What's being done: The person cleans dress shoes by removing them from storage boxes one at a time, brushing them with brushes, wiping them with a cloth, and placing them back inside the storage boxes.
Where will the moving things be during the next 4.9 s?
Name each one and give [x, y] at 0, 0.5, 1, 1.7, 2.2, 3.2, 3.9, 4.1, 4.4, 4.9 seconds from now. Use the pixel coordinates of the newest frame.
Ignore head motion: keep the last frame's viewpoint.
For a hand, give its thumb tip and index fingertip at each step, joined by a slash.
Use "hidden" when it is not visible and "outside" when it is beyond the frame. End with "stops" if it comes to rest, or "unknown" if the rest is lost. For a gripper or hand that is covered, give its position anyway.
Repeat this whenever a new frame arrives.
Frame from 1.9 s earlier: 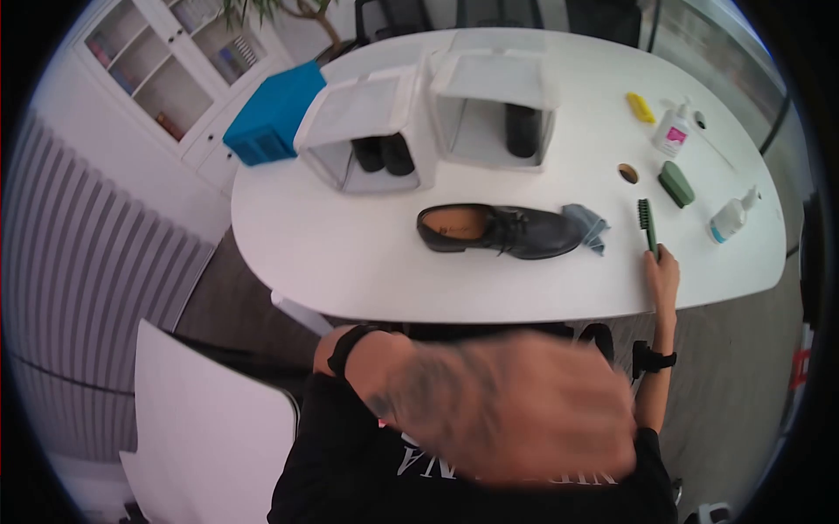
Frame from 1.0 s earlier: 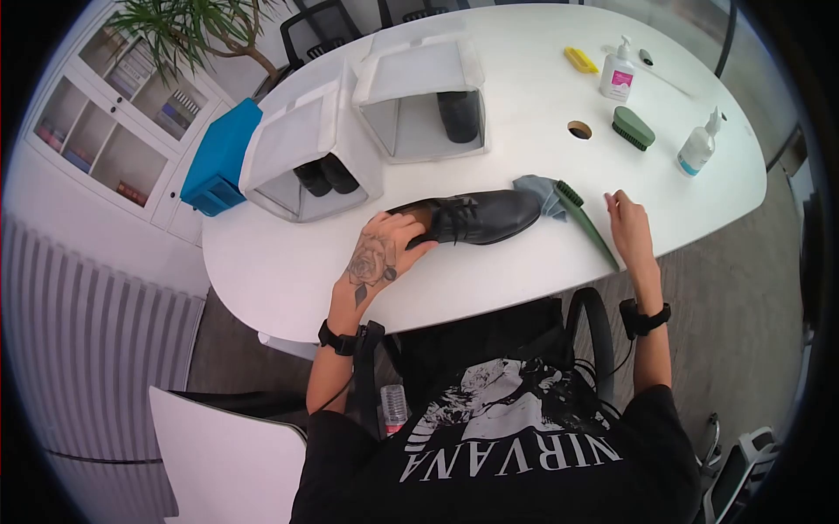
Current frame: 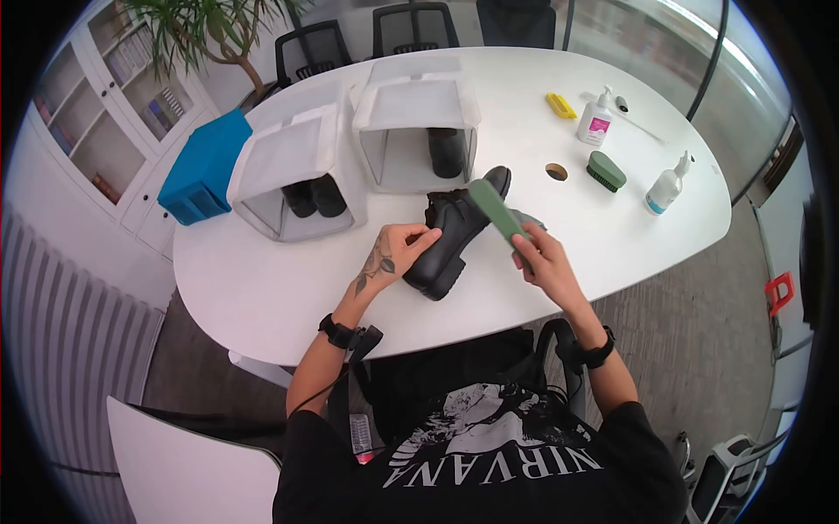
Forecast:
black leather dress shoe: [456, 229] [444, 224] [448, 230] [448, 233] [447, 234] [443, 236] [425, 259] [442, 271] [440, 268] [442, 259]
long-handled green brush: [503, 220] [457, 269] [440, 305] [449, 311] [468, 260] [461, 233] [492, 255] [499, 283] [498, 291] [518, 275]
left hand: [437, 230]/[415, 247] [396, 226]/[419, 242] [387, 225]/[428, 238] [392, 226]/[431, 240] [411, 233]/[433, 248] [409, 238]/[414, 245] [392, 267]/[383, 251] [427, 290]/[400, 279] [454, 267]/[418, 275] [435, 263]/[422, 257]
right hand: [519, 238]/[513, 244] [470, 271]/[481, 292] [453, 305]/[470, 320] [460, 311]/[475, 320] [482, 265]/[491, 288] [473, 231]/[490, 253] [503, 262]/[514, 288] [509, 285]/[516, 314] [509, 292]/[517, 318] [527, 281]/[535, 303]

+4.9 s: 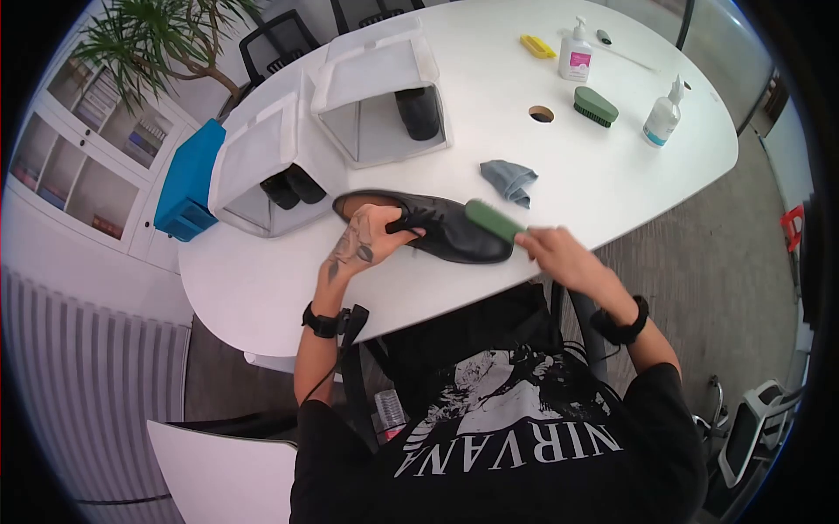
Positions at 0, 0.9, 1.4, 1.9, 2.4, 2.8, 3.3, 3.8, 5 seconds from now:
black leather dress shoe: [425, 225] [442, 211] [432, 207] [422, 224] [416, 234] [416, 242] stops
long-handled green brush: [507, 231] [479, 196] [437, 242] [483, 262] [460, 224] [456, 238] [450, 187] [444, 217] [443, 198]
left hand: [416, 231]/[402, 227] [389, 156]/[418, 182] [367, 161]/[407, 186] [405, 180]/[396, 207] [403, 169]/[386, 206] [383, 169]/[402, 217] [375, 175]/[412, 217] [366, 170]/[412, 210] [367, 171]/[413, 209]
right hand: [517, 236]/[532, 258] [492, 197]/[509, 230] [450, 243]/[475, 261] [492, 257]/[522, 272] [477, 236]/[509, 255] [467, 236]/[498, 256] [461, 206]/[489, 225] [453, 209]/[486, 228] [450, 185]/[478, 207]

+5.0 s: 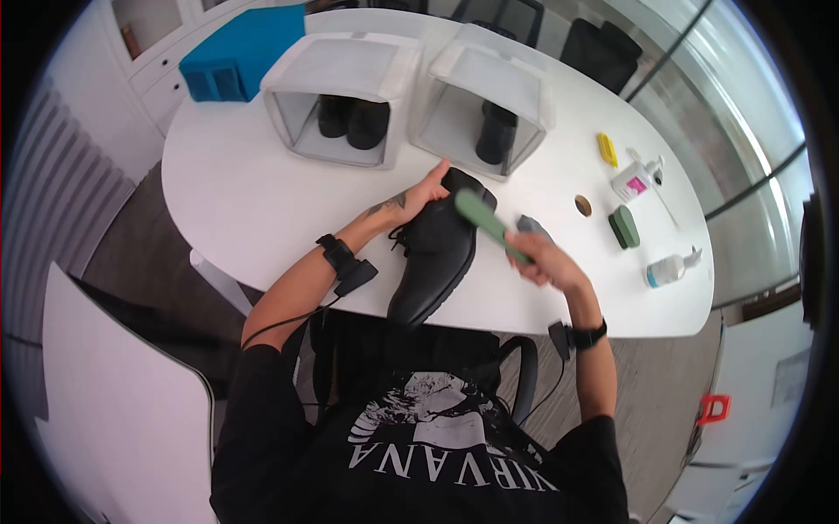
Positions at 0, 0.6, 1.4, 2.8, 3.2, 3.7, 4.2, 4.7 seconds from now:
black leather dress shoe: [438, 248] [438, 248] [451, 240] [463, 208] stops
long-handled green brush: [496, 229] [472, 259] [485, 304] [532, 238] [512, 252] [509, 255] [509, 250] [527, 235]
left hand: [444, 160]/[454, 218] [450, 165]/[458, 214] [464, 213]/[432, 200] [470, 211]/[445, 193] stops
right hand: [511, 223]/[518, 255] [490, 260]/[504, 286] [502, 311]/[524, 321] [531, 249]/[520, 268] [522, 263]/[516, 285] [521, 265]/[513, 287] [523, 255]/[516, 279] [528, 248]/[522, 271]

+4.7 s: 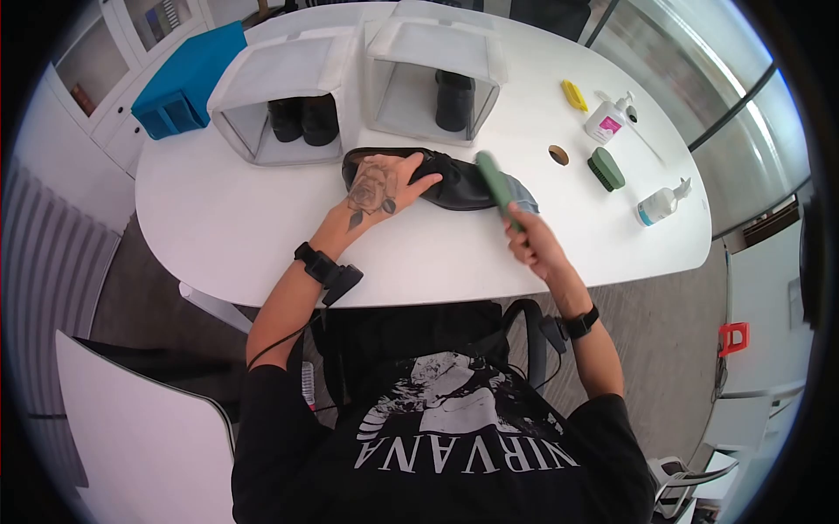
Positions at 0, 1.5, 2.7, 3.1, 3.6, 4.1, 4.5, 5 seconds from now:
long-handled green brush: [502, 194] [481, 181] [451, 195] [415, 250] [458, 255] [566, 225] stops
grey-blue cloth: [522, 198] [522, 198] [522, 198] [522, 198] [522, 198] [522, 198] [508, 192] [456, 149]
left hand: [438, 180]/[406, 174] [423, 163]/[402, 175] [383, 137]/[414, 166] [384, 128]/[416, 168] [389, 134]/[411, 165] [396, 140]/[409, 166] [399, 146]/[401, 171] [410, 165]/[409, 167]
right hand: [506, 207]/[504, 231] [494, 197]/[491, 226] [458, 218]/[471, 248] [438, 244]/[457, 274] [481, 274]/[490, 283] [573, 252]/[583, 248] [514, 216]/[513, 194] [485, 173]/[476, 150]

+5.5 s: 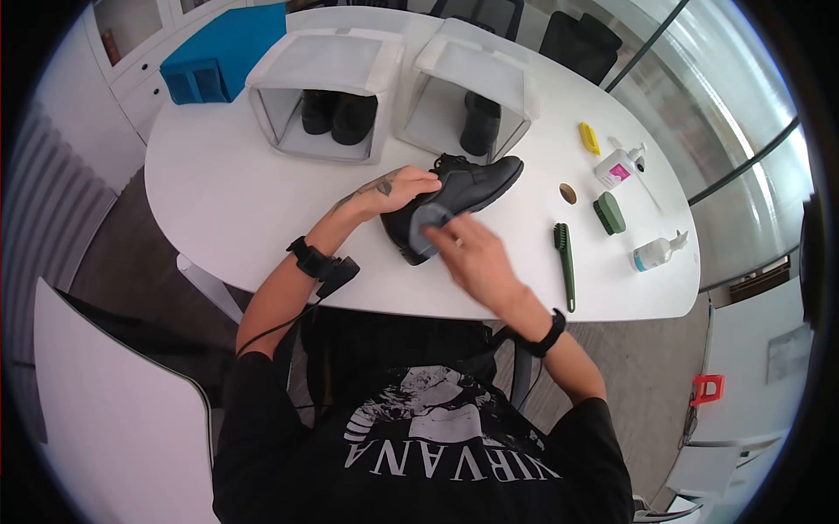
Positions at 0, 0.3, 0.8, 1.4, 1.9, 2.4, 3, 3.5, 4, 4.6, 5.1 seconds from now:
black leather dress shoe: [450, 199] [453, 201] [461, 214] [468, 211] [470, 215] [479, 216] [461, 237] [458, 232] [472, 230] [465, 231] [449, 230]
grey-blue cloth: [427, 227] [430, 236] [463, 213] [425, 248] [473, 240] [484, 258] [537, 209] [491, 271] [492, 260] [476, 248] [459, 239]
left hand: [439, 186]/[435, 197] [442, 182]/[440, 191] [447, 203]/[459, 208] [446, 201]/[463, 203] [422, 219]/[455, 215] [427, 223]/[445, 221] [412, 238]/[410, 225] [468, 252]/[456, 229] [469, 225]/[447, 207] [473, 199]/[438, 203] [459, 175]/[426, 197]
right hand: [455, 240]/[439, 219] [457, 250]/[441, 228] [468, 252]/[456, 224] [441, 274]/[430, 247] [487, 255]/[483, 228] [481, 270]/[483, 246] [534, 228]/[535, 209] [488, 286]/[489, 266] [501, 277]/[496, 254] [488, 272]/[479, 248] [476, 253]/[467, 238]

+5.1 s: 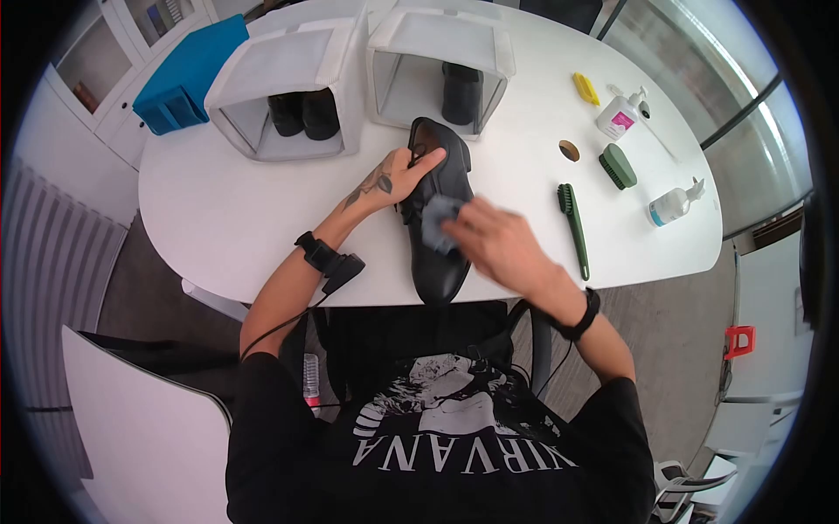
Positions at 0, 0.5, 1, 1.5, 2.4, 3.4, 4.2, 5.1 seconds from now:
black leather dress shoe: [438, 210] [428, 216] [430, 217] [432, 210] [429, 218] [429, 213] [448, 208] [420, 204]
grey-blue cloth: [442, 221] [462, 189] [451, 205] [410, 281] [469, 189] [458, 129] [528, 210] [533, 214]
left hand: [438, 150]/[408, 179] [428, 149]/[421, 177] [433, 149]/[422, 178] [438, 155]/[418, 179] [439, 160]/[402, 188] [434, 152]/[404, 180] [435, 158]/[423, 176] [354, 259]/[359, 232]
right hand: [466, 232]/[452, 218] [472, 206]/[464, 189] [463, 240]/[449, 220] [432, 294]/[417, 277] [476, 213]/[472, 195] [451, 133]/[456, 124] [540, 211]/[545, 195] [574, 246]/[585, 217]

